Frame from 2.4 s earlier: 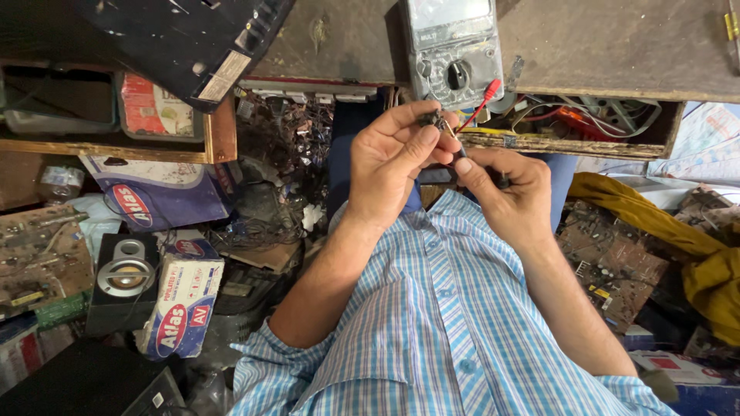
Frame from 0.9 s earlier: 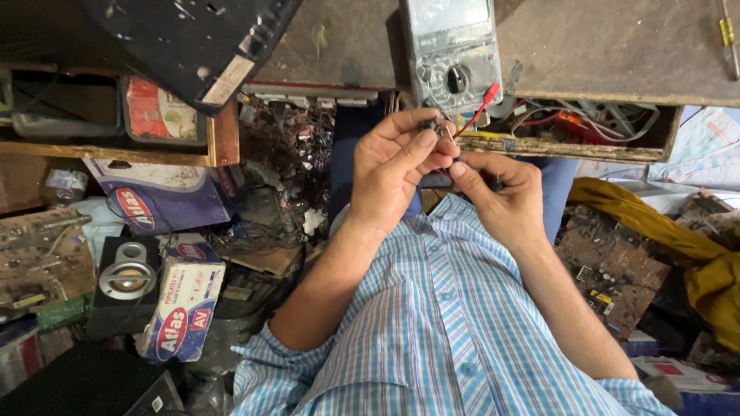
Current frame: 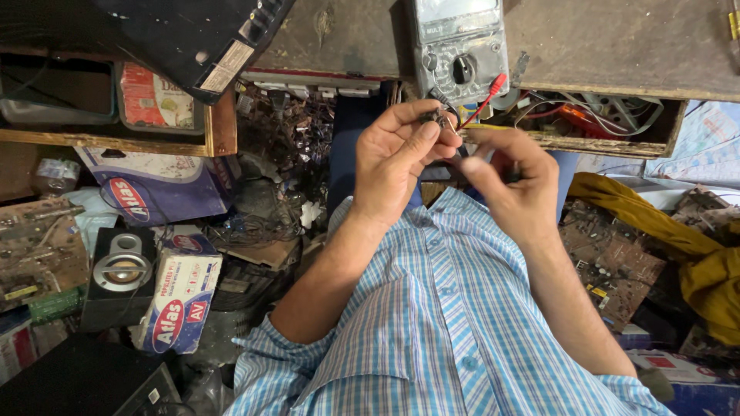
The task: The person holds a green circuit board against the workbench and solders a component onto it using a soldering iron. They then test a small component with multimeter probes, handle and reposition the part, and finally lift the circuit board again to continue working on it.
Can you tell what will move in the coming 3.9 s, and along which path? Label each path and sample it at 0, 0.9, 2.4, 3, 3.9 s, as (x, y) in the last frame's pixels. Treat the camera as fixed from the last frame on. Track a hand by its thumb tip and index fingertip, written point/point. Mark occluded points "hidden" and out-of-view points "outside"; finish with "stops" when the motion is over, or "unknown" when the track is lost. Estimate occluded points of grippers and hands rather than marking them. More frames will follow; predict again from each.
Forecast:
small black electronic component: (434, 118) (447, 128) stops
left hand: (429, 127)/(435, 104) (447, 138)/(446, 114) (450, 138)/(449, 118) (450, 138)/(449, 116) (451, 135)/(452, 111)
right hand: (475, 158)/(480, 139) (463, 147)/(471, 147) stops

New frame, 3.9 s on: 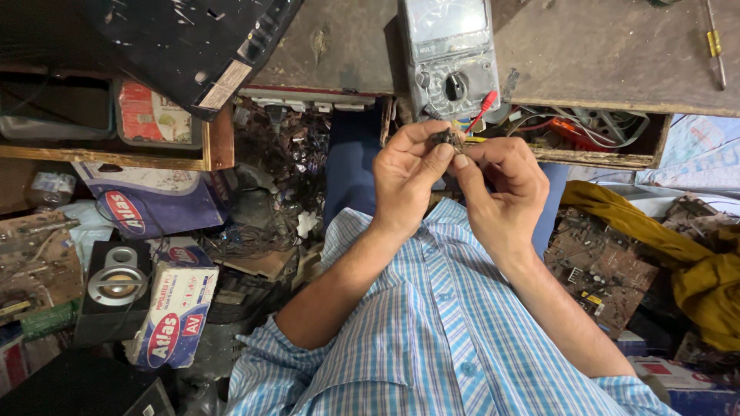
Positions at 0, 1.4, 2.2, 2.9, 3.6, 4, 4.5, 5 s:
small black electronic component: (445, 139) (444, 143) (441, 131) (443, 129) (433, 128) (438, 133) (446, 141) (447, 141)
test probe with black lead: hidden hidden (467, 161) (488, 134) (453, 174) (457, 180) stops
right hand: (460, 156)/(468, 157) (460, 158)/(465, 156) (469, 187)/(470, 177) (477, 157)/(480, 144) (480, 156)/(484, 144) (462, 159)/(468, 155) (463, 156)/(468, 156) (468, 155)/(472, 155)

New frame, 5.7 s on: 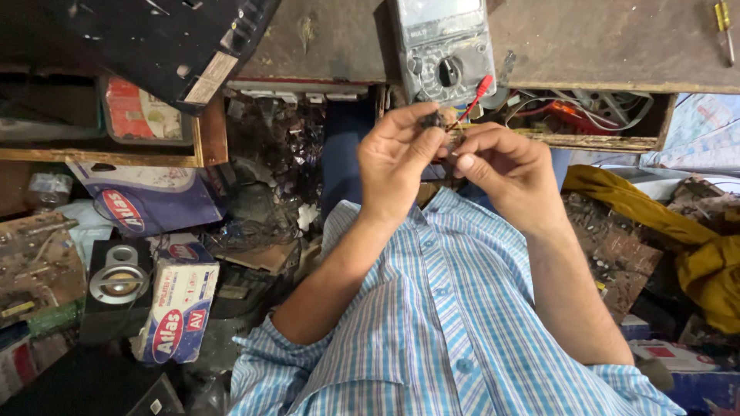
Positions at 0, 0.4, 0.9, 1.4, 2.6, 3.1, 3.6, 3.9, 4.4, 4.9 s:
small black electronic component: (434, 120) (438, 127) (436, 128) (432, 123) (441, 135) (437, 123) (441, 124) (444, 127) stops
test probe with black lead: (453, 168) (472, 122) (469, 127) (457, 144) hidden (462, 154) (491, 138) (491, 129) (476, 168) (465, 154)
test probe with red lead: (458, 141) (474, 144) (465, 146) hidden hidden hidden (485, 168) (487, 151) hidden hidden
left hand: (437, 132)/(434, 106) (438, 140)/(443, 113) (438, 139)/(440, 113) (433, 134)/(429, 107) (443, 146)/(441, 120) (437, 136)/(438, 112) (439, 136)/(443, 109) (440, 140)/(447, 112) stops
right hand: (463, 159)/(462, 151) (466, 146)/(469, 137) (469, 139)/(472, 132) (465, 148)/(471, 141) (462, 147)/(466, 148) (479, 165)/(481, 161) (491, 145)/(489, 136) (486, 150)/(490, 133) (489, 139)/(497, 132) (471, 155)/(479, 152)

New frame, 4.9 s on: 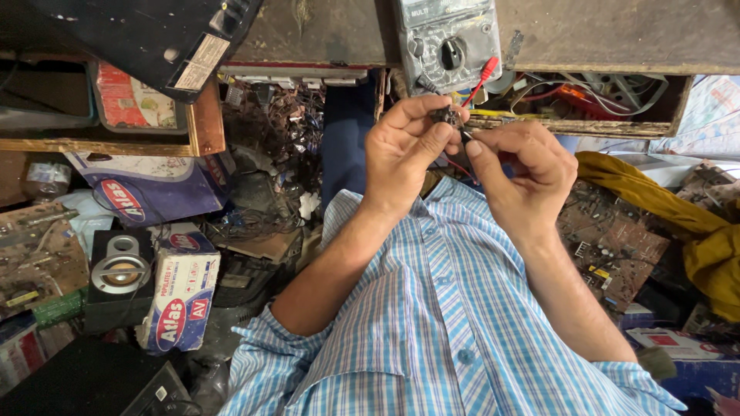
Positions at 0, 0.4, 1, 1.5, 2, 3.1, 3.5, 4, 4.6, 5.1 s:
test probe with black lead: (468, 141) (468, 149) (469, 161) (490, 132) (488, 131) (495, 124) (495, 124) (473, 133) (467, 146) (470, 154)
left hand: (447, 128)/(447, 101) (449, 132)/(448, 107) (447, 133)/(448, 106) (438, 123)/(438, 91) (435, 124)/(434, 88) (453, 134)/(449, 97) (457, 135)/(457, 109) (444, 125)/(447, 91) (447, 125)/(449, 95) (456, 135)/(456, 105)
right hand: (475, 143)/(483, 139) (466, 140)/(471, 137) (499, 127)/(500, 126) (495, 148)/(496, 140) (492, 148)/(493, 142) (503, 131)/(502, 124) (503, 128)/(505, 122) (471, 149)/(477, 141) (473, 143)/(480, 135) (472, 134)/(480, 133)

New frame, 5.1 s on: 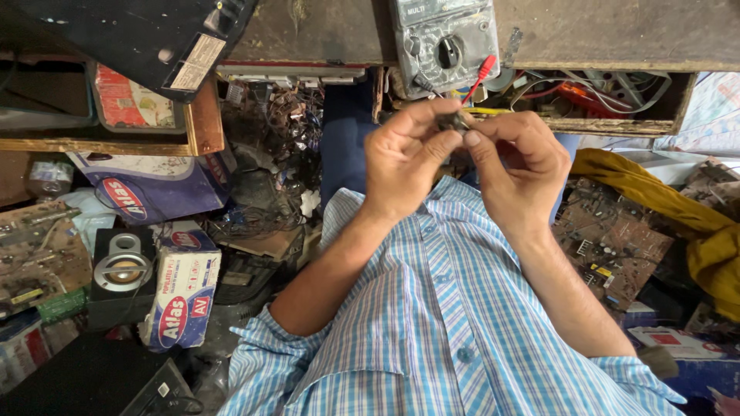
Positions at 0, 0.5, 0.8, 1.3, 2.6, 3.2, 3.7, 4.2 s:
small black electronic component: (452, 121) (450, 121) (454, 129) (470, 148) hidden (667, 12) (692, 45) hidden
grey analog multimeter: (445, 32) (445, 32) (445, 32) (445, 32) outside outside outside outside
test probe with black lead: (469, 153) (473, 161) (475, 165) (485, 163) hidden (598, 36) (496, 52) (461, 94)
test probe with red lead: hidden hidden hidden hidden hidden (611, 21) (511, 36) (501, 29)
left hand: (454, 134)/(454, 104) (453, 132)/(451, 102) (459, 143)/(459, 111) (462, 158)/(460, 131) outside outside (369, 19)/outside (372, 4)/outside
right hand: (471, 133)/(479, 132) (467, 135)/(475, 132) (505, 117)/(508, 125) (495, 159)/(487, 144) unknown

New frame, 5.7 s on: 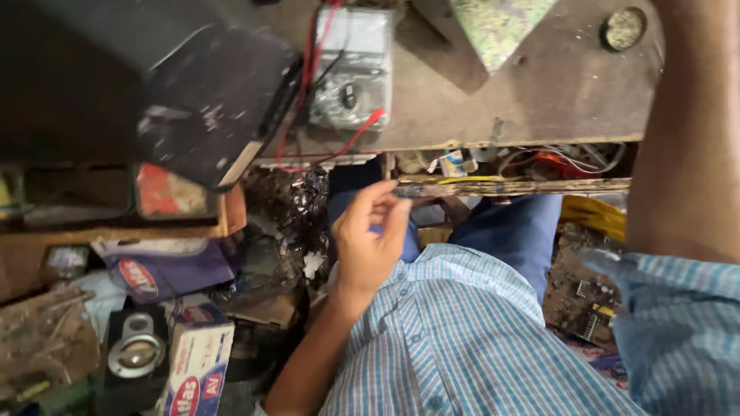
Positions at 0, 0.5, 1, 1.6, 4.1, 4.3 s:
green circuit board: (497, 23) (482, 20) (513, 50) (499, 114) (499, 12) (485, 11)
left hand: (403, 200)/(389, 179) (463, 76)/(439, 31) (453, 105)/(444, 55) (438, 158)/(439, 118) outside outside

